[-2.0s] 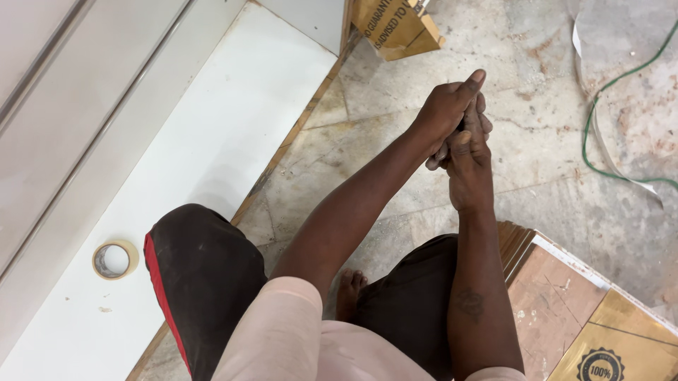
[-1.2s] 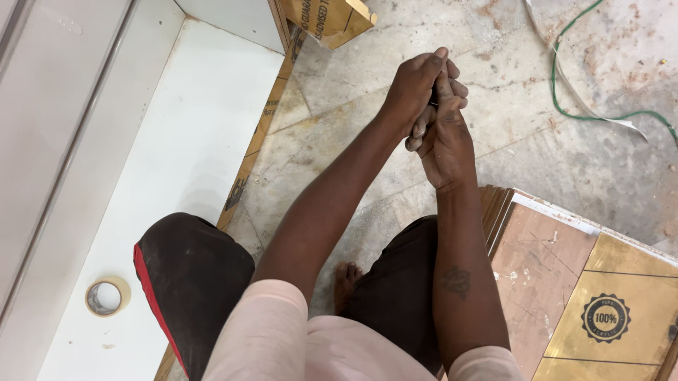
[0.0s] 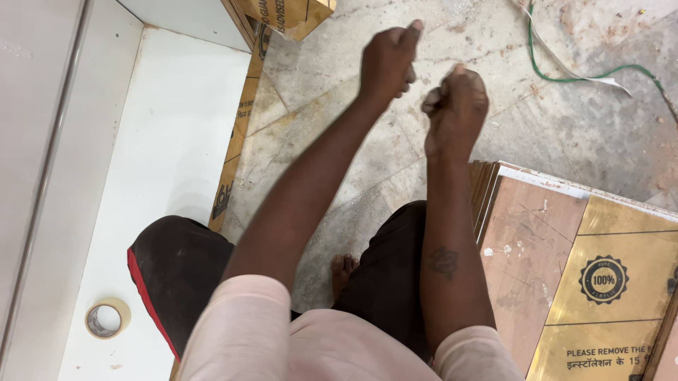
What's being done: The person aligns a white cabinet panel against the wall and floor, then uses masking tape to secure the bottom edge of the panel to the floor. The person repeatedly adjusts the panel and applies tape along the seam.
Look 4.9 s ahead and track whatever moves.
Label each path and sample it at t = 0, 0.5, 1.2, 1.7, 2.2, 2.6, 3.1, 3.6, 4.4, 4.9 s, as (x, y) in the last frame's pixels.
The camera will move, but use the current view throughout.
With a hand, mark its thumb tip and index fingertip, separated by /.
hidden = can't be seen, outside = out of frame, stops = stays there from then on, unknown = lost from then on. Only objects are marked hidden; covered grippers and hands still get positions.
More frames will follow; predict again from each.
left hand: (425, 26)/(416, 59) (497, 72)/(516, 45) (239, 230)/(234, 230) (189, 276)/(216, 259) (176, 290)/(203, 261) (176, 295)/(200, 263) (186, 259)/(216, 232) (152, 323)/(193, 288) (175, 299)/(200, 264) (149, 376)/(182, 330)
right hand: (457, 66)/(450, 84) (491, 92)/(484, 58) (244, 109)/(267, 109) (194, 152)/(216, 152) (179, 202)/(208, 198) (180, 230)/(206, 228) (189, 185)/(213, 185) (173, 223)/(198, 216) (172, 237)/(183, 240) (171, 220)/(184, 218)

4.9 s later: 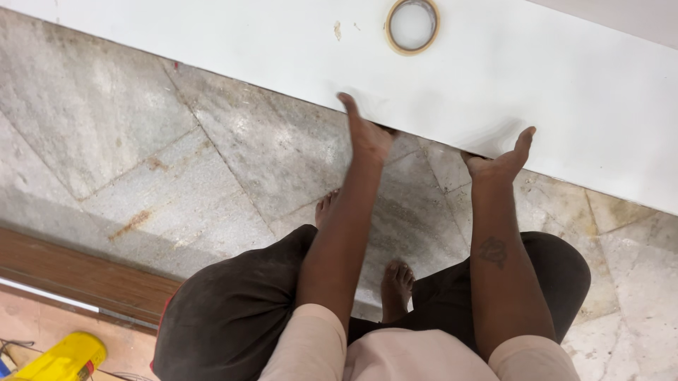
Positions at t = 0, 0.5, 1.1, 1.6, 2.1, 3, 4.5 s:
left hand: (339, 96)/(359, 102) (250, 81)/(264, 82) (331, 95)/(335, 105) (230, 84)/(235, 79) (245, 74)/(250, 90) (232, 85)/(238, 76) (408, 56)/(403, 44)
right hand: (535, 129)/(512, 121) (537, 129)/(511, 120) (540, 132)/(510, 117) (540, 133)/(508, 117) (538, 131)/(510, 119) (540, 135)/(509, 120) (471, 168)/(468, 173)

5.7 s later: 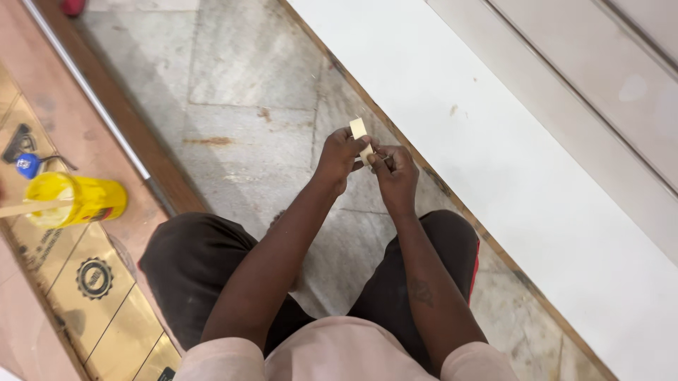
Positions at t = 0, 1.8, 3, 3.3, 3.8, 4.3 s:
roll of cream masking tape: (361, 141) (311, 13) (268, 22) (259, 22) (226, 26) (230, 38)
left hand: (366, 136)/(366, 133) outside outside outside outside (210, 11)/(220, 8)
right hand: (371, 155)/(378, 152) (526, 178)/(538, 198) (356, 141)/(355, 112) (361, 150)/(368, 122) (320, 102)/(315, 77) (329, 109)/(326, 91)

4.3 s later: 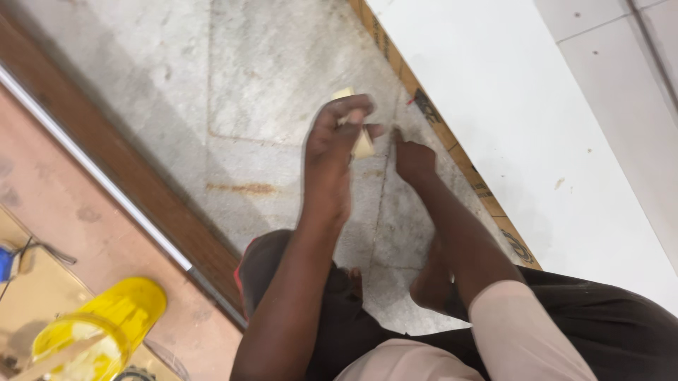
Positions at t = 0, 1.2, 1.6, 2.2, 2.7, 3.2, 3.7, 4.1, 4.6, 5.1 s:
roll of cream masking tape: (353, 123) (361, 83) (391, 94) (396, 79) (345, 87) outside outside outside outside outside
left hand: (363, 118)/(368, 102) (358, 63)/(364, 55) (393, 64)/(396, 60) (417, 72)/(420, 65) (362, 86)/(368, 76) outside (52, 70)/(60, 73) outside outside outside
right hand: (404, 154)/(400, 128) (449, 114)/(461, 140) (399, 188)/(410, 170) (447, 106)/(453, 124) (369, 60)/(373, 75) outside/(276, 1) outside outside outside outside

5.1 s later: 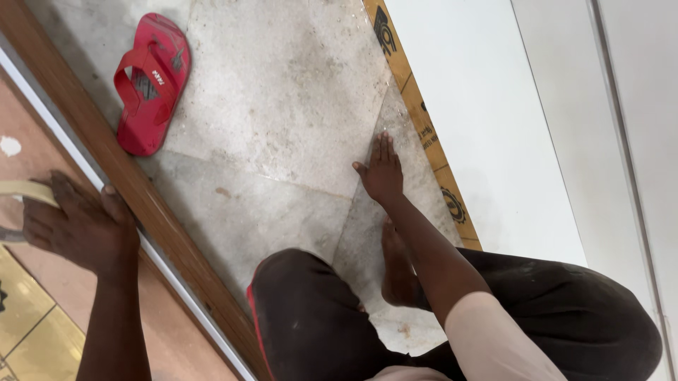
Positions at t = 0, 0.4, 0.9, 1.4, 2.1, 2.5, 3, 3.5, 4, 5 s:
roll of cream masking tape: (21, 210) (18, 200) (14, 201) outside outside outside outside outside outside outside
left hand: (108, 196)/(62, 183) (104, 187)/(62, 175) (103, 180)/(61, 176) (77, 99)/(44, 66) (56, 12)/outside (46, 5)/outside (44, 5)/outside (44, 13)/outside (56, 28)/(66, 2) outside
right hand: (355, 162)/(381, 134) (344, 94)/(376, 70) (354, 117)/(384, 104) (314, 29)/outside (343, 51)/(379, 69) outside (331, 39)/(365, 28) (390, 57)/(390, 58) outside outside

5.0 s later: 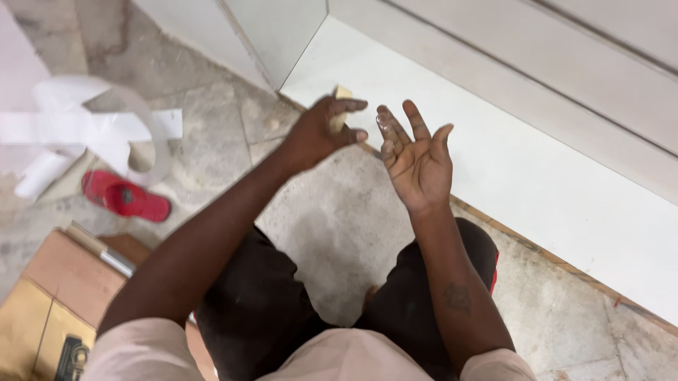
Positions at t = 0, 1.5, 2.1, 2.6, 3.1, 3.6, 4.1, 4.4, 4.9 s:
roll of cream masking tape: (339, 109) (150, 100) (165, 102) (163, 109) (163, 109) (169, 102) (127, 72) (150, 74) (180, 78)
left hand: (363, 134)/(359, 108) (144, 100)/(168, 69) (145, 86)/(172, 65) (150, 92)/(167, 89) (108, 98)/(154, 87) (116, 87)/(158, 71) (80, 68)/(107, 47) (147, 63)/(147, 45) (179, 82)/(159, 46)
right hand: (450, 124)/(404, 106) (128, 111)/(162, 73) (147, 128)/(162, 101) (179, 131)/(185, 148) (189, 116)/(201, 120) (87, 113)/(98, 77) (123, 123)/(133, 95) (190, 79)/(199, 88) (213, 76)/(225, 99)

